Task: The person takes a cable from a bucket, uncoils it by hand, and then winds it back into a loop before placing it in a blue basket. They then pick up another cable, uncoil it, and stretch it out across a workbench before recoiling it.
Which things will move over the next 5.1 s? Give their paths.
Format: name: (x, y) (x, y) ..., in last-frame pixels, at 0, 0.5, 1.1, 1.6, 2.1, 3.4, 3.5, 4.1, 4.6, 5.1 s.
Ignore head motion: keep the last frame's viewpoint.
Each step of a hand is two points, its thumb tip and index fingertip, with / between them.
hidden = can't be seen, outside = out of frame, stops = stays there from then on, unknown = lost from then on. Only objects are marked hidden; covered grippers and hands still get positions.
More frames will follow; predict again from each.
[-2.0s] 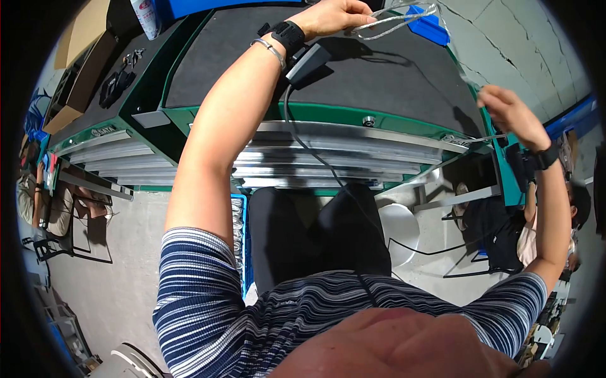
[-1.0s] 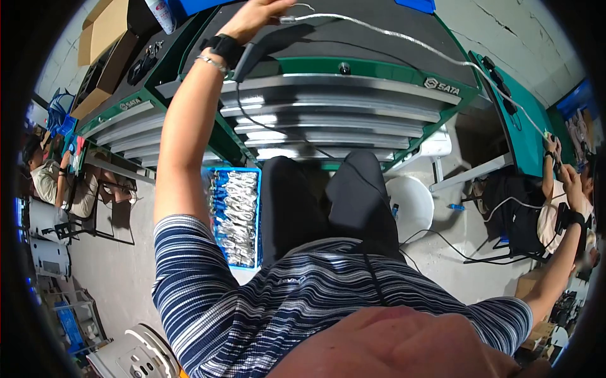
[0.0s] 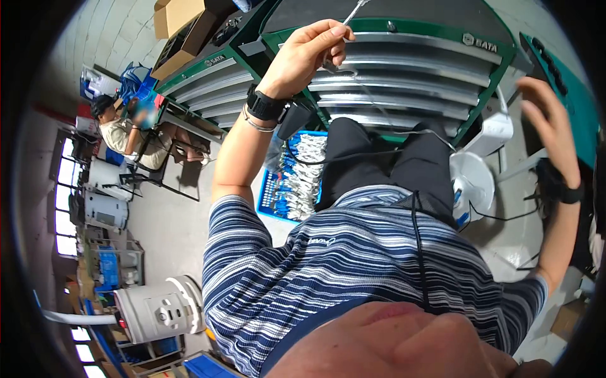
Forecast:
silver USB cable with blue connector: (393, 128) (372, 40) (378, 82) (383, 105) (392, 87) (396, 116) (393, 115) (395, 123) (392, 122) (390, 125)
left hand: (339, 28)/(353, 39) (361, 50)/(379, 57) (382, 93)/(379, 107) (385, 90)/(396, 118) (356, 74)/(376, 81) (386, 96)/(400, 137) (386, 98)/(394, 136) (390, 108)/(396, 141) (388, 119)/(385, 146) (387, 129)/(376, 153)
right hand: (528, 111)/(522, 89) (366, 116)/(358, 101) (381, 96)/(379, 90) (391, 86)/(383, 88) (407, 77)/(400, 68) (393, 99)/(388, 98) (394, 98)/(389, 99) (397, 98)/(394, 104) (393, 104)/(394, 109) (392, 116)/(391, 121)

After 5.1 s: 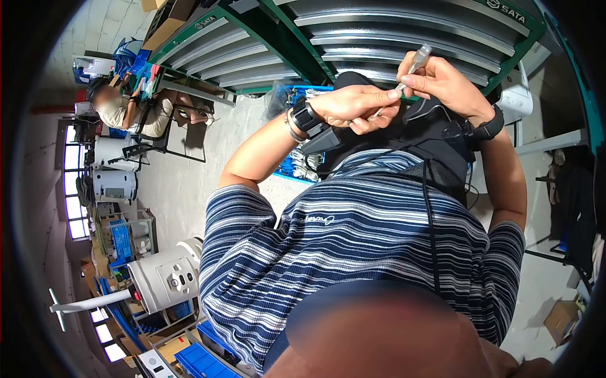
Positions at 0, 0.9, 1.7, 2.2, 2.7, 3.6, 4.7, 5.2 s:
silver USB cable with blue connector: (401, 87) (396, 59) (401, 48) (410, 56) (401, 43) (393, 95) (412, 85) (415, 91)
left hand: (397, 91)/(384, 117) (377, 60)/(362, 84) (395, 52)/(411, 72) (407, 61)/(409, 91) (398, 43)/(397, 70) (403, 64)/(407, 88) (404, 83)/(402, 104) (408, 99)/(402, 118)
right hand: (404, 76)/(402, 81) (418, 78)/(406, 75) (407, 55)/(402, 45) (414, 60)/(391, 53) (418, 65)/(396, 71) (405, 110)/(413, 97) (427, 96)/(433, 73) (424, 97)/(437, 83)

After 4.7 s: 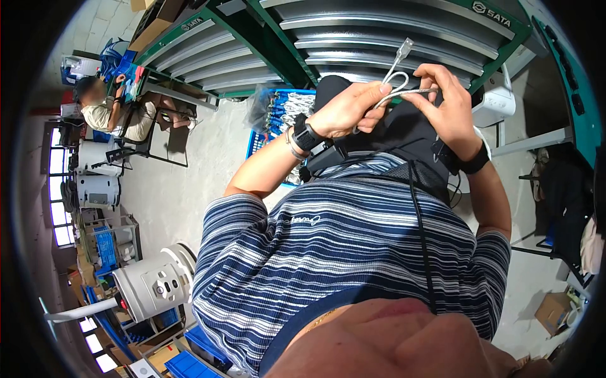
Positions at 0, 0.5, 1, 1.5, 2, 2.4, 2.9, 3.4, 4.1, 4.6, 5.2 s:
silver USB cable with blue connector: (395, 87) (398, 93) (396, 93) (393, 115) (373, 128) (379, 128) (374, 132) (378, 123) (379, 131) (379, 106) (382, 124)
left hand: (387, 86)/(385, 106) (391, 101)/(385, 120) (389, 100)/(384, 122) (391, 122)/(380, 139) (388, 117)/(382, 137) (373, 135)/(375, 145) (363, 143)/(369, 151) (369, 149)/(367, 120) (373, 154)/(365, 143) (368, 119)/(362, 97) (380, 140)/(371, 124)
right hand: (410, 98)/(416, 76) (407, 98)/(420, 85) (405, 88)/(408, 68) (406, 109)/(400, 100) (396, 123)/(390, 111) (405, 120)/(405, 118) (403, 123)/(403, 119) (398, 120)/(405, 114) (402, 131)/(408, 126) (392, 106)/(405, 111) (402, 126)/(414, 126)

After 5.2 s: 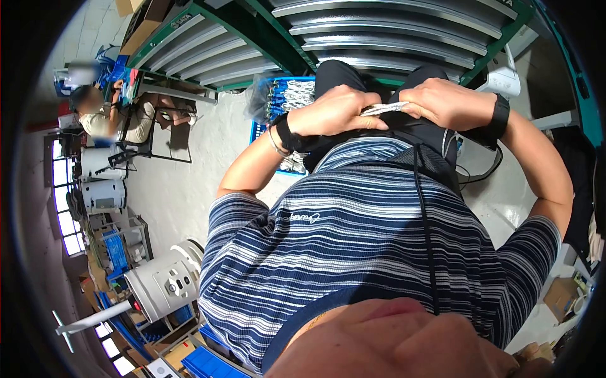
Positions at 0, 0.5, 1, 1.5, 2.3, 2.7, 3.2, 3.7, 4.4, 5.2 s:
silver USB cable with blue connector: (384, 109) (397, 87) (396, 58) (391, 56) (364, 55) (366, 74) (387, 101) (399, 97) (417, 91) (415, 61)
left hand: (384, 125)/(373, 108) (397, 101)/(390, 96) (394, 68)/(387, 81) (405, 64)/(397, 75) (358, 29)/(368, 45) (367, 31)/(372, 51) (408, 71)/(407, 95) (417, 84)/(410, 106) (426, 107)/(418, 111) (430, 63)/(435, 75)
right hand: (406, 110)/(419, 109) (414, 85)/(411, 74) (425, 84)/(422, 87) (403, 81)/(404, 81) (405, 105)/(398, 96) (417, 117)/(413, 116) (402, 107)/(409, 104) (406, 100)/(424, 93) (434, 96)/(443, 91) (437, 53)/(432, 55)

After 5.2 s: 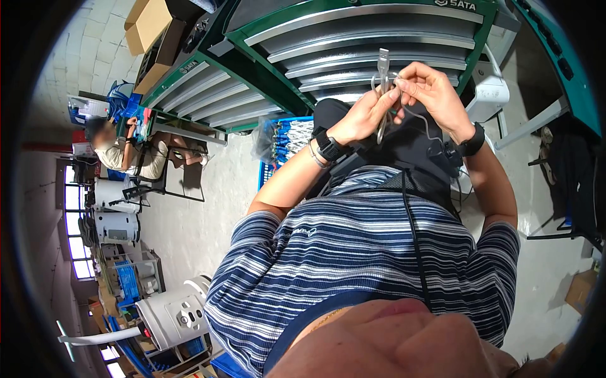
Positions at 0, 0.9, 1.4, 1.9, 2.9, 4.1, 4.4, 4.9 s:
silver USB cable with blue connector: (383, 93) (368, 70) (346, 73) (375, 98) (388, 111) (381, 91) (378, 98) (359, 83)
left hand: (396, 91)/(405, 101) (366, 51)/(379, 67) (341, 41)/(345, 57) (388, 66)/(388, 85) (400, 106)/(392, 125) (389, 83)/(403, 95) (382, 77)/(389, 94) (354, 56)/(366, 74)
right hand: (400, 81)/(398, 84) (384, 40)/(370, 45) (401, 120)/(399, 132) (392, 125)/(396, 121) (416, 110)/(420, 94) (405, 105)/(403, 70) (407, 110)/(405, 80) (376, 122)/(358, 132)

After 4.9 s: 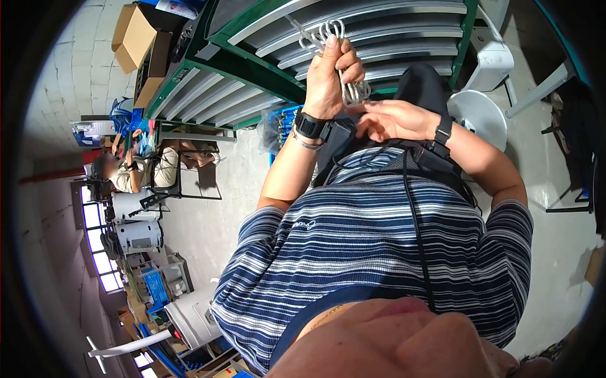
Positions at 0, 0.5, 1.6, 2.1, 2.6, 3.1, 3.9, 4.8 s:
silver USB cable with blue connector: (339, 64) (324, 69) (356, 76) (362, 82) (358, 81) (381, 64) (388, 64) (390, 67)
left hand: (328, 37)/(345, 53) (296, 46)/(319, 61) (359, 60)/(371, 72) (364, 69)/(379, 75) (364, 74)/(378, 77) (382, 91)/(386, 71) (360, 90)/(386, 81) (362, 91)/(384, 91)
right hand: (367, 102)/(351, 115) (374, 74)/(360, 78) (372, 74)/(375, 77) (377, 72)/(377, 74) (371, 77)/(371, 74) (350, 83)/(349, 71) (395, 27)/(391, 41) (397, 19)/(402, 43)

